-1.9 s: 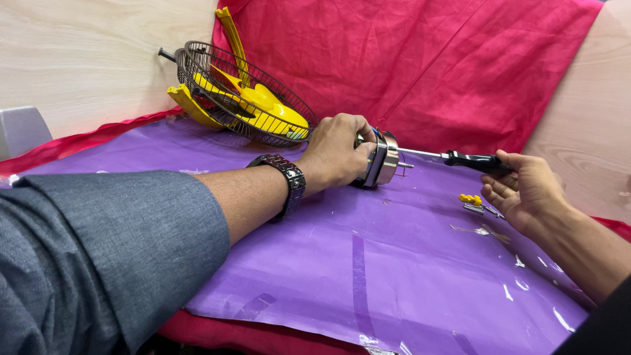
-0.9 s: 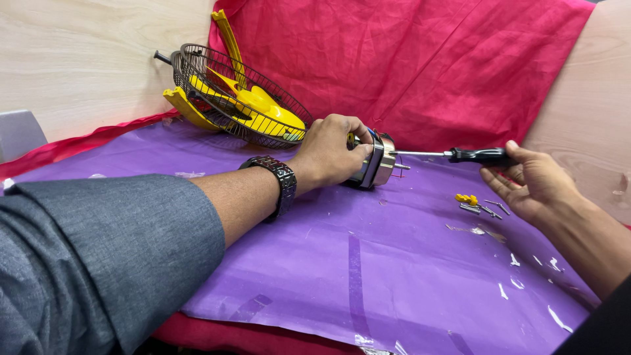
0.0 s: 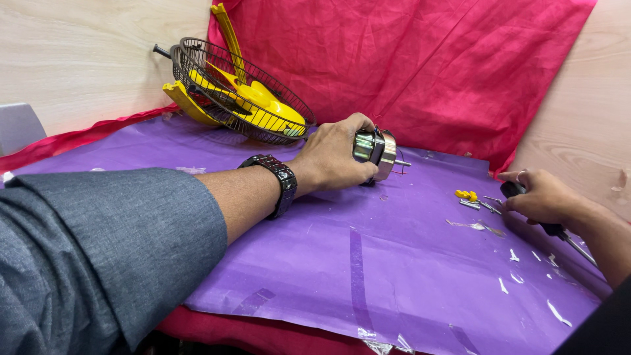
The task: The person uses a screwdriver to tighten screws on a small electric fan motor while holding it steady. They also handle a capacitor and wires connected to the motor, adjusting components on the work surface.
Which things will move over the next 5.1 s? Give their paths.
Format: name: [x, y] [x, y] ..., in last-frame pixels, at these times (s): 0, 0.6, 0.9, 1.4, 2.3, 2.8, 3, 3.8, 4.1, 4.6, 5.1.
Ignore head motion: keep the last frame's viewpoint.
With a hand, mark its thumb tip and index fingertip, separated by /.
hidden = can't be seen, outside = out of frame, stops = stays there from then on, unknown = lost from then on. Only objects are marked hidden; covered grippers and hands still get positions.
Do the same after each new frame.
metal fan motor with wired capacitor: [374, 156] [374, 156] [373, 156] [374, 154] [370, 156] [372, 159] [374, 161] [372, 164] [371, 166] [379, 172] [385, 117]
long silver screw: [490, 207] [487, 207] [485, 206] [472, 154] [466, 156] [458, 163] [458, 163] [456, 174] [454, 175] hidden hidden
left hand: [368, 170]/[369, 131] [370, 175]/[370, 132] [370, 175]/[370, 132] [374, 193]/[374, 123] [388, 151]/[358, 139] [394, 171]/[352, 123] [390, 181]/[364, 136] [383, 134]/[370, 161] [380, 126]/[370, 153] [391, 189]/[384, 169] [374, 71]/[407, 116]
right hand: [508, 208]/[501, 178] [498, 211]/[492, 206] [497, 210]/[495, 209] [486, 162]/[481, 158] [471, 164]/[470, 160] [460, 170]/[461, 164] [458, 170]/[459, 164] [456, 173]/[455, 167] [455, 173]/[454, 167] [450, 180]/[436, 180] [454, 161]/[436, 168]

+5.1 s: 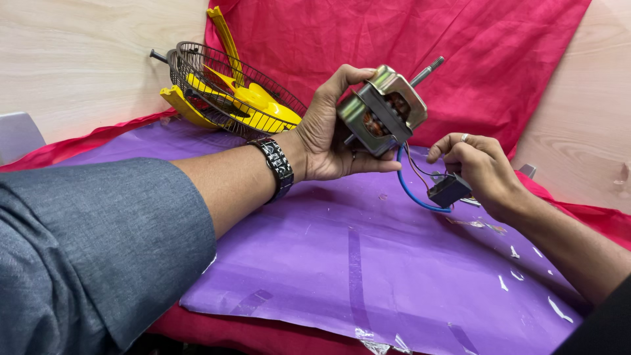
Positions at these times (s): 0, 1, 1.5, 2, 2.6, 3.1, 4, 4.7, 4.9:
metal fan motor with wired capacitor: [382, 111] [371, 171] [371, 170] [373, 163] [376, 157] [375, 162] [374, 163] [352, 129] [338, 124]
long silver screw: hidden hidden [451, 170] [452, 165] [427, 145] [415, 147] [399, 151] [436, 139] [442, 142]
left hand: [369, 66]/[404, 110] [391, 138]/[356, 168] [394, 164]/[364, 158] [376, 183]/[363, 147] [380, 186]/[371, 145] [379, 189]/[373, 147] [375, 190]/[369, 149] [354, 104]/[360, 137] [325, 90]/[347, 122]
right hand: [453, 155]/[436, 162] [435, 180]/[426, 185] [462, 163]/[440, 159] [458, 164]/[445, 158] [444, 137]/[437, 138] [433, 150]/[426, 146] [408, 156]/[402, 157] [448, 142]/[445, 145] [452, 143]/[450, 147]

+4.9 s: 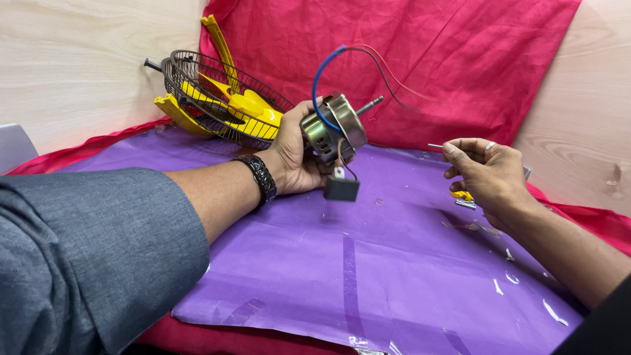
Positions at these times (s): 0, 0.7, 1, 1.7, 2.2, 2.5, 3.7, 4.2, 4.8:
metal fan motor with wired capacitor: [334, 129] [360, 145] [378, 166] [381, 169] [379, 168] stops
long silver screw: [437, 146] [434, 144] [438, 127] [406, 153] [404, 155] [404, 156] [400, 154] hidden hidden
left hand: [320, 96]/[343, 127] [369, 132]/[352, 137] [393, 180]/[361, 141] [393, 187]/[368, 144] [388, 184]/[368, 144] [388, 183]/[370, 144] [389, 184]/[372, 141] [389, 184]/[371, 141] [384, 183]/[369, 133]
right hand: [446, 147]/[445, 150] [446, 146]/[444, 149] [453, 132]/[449, 125] [416, 158]/[411, 151] [413, 159]/[410, 152] [414, 161]/[410, 154] [412, 160]/[404, 148] [412, 160]/[408, 134] [487, 167]/[480, 159]

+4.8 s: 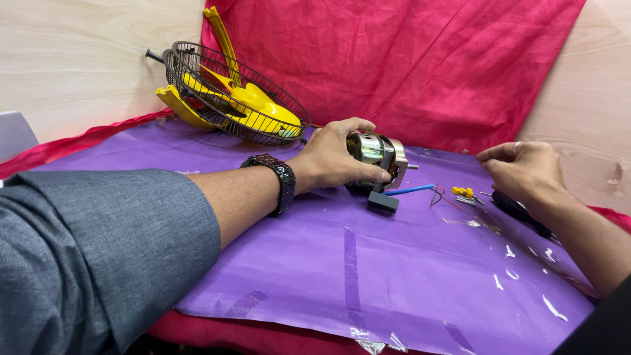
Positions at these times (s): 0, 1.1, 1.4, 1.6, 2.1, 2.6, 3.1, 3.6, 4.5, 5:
small metal nut: hidden [483, 214] [469, 199] [460, 188] [432, 157] [415, 156] [385, 147] [381, 148] stops
left hand: [385, 179]/[371, 129] [386, 155]/[349, 105] [380, 143]/[351, 97] [378, 143]/[359, 98] [389, 134]/[389, 127] [423, 163]/[418, 158] [384, 151]/[380, 138] [381, 154]/[373, 148] [371, 151]/[373, 146] [372, 154]/[374, 147]
right hand: [488, 166]/[481, 158] [486, 212]/[491, 214] [485, 208]/[492, 211] [476, 190]/[480, 198] [448, 154]/[442, 153] [429, 156]/[427, 141] [420, 156]/[418, 151] [409, 168]/[400, 160] stops

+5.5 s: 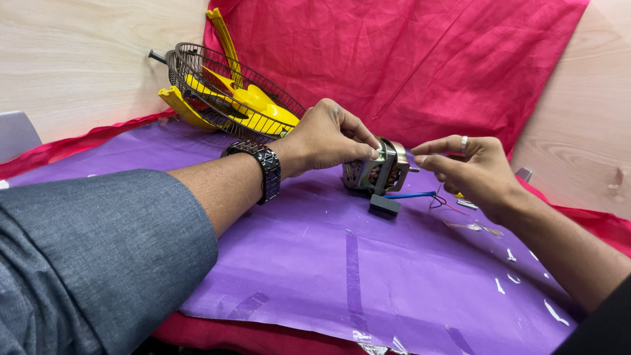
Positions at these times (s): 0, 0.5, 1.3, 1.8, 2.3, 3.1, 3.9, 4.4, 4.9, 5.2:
black-handled screwdriver: hidden [547, 230] [479, 141] [471, 147] [460, 150] [457, 156] stops
right hand: [422, 162]/[417, 156] [505, 214]/[515, 205] [528, 121]/[522, 131] [515, 129]/[502, 140] [502, 133]/[490, 145] [497, 140]/[484, 158] [500, 150]/[489, 159] [507, 141]/[501, 156] stops

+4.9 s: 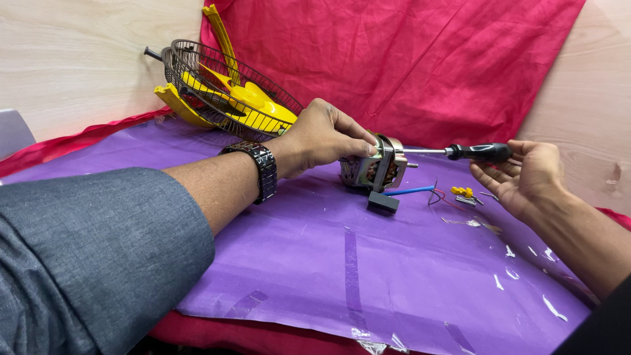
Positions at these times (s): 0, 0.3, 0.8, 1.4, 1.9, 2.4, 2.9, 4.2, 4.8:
black-handled screwdriver: [456, 152] [458, 153] [457, 150] [458, 150] [458, 151] [459, 150] [457, 150] [454, 154] [456, 165]
right hand: [512, 143]/[500, 149] [509, 142]/[500, 150] [503, 142]/[490, 148] [509, 139]/[499, 145] [502, 135]/[502, 147] [511, 135]/[505, 147] [508, 141]/[499, 147] [494, 136]/[491, 152] [481, 168]/[476, 173]

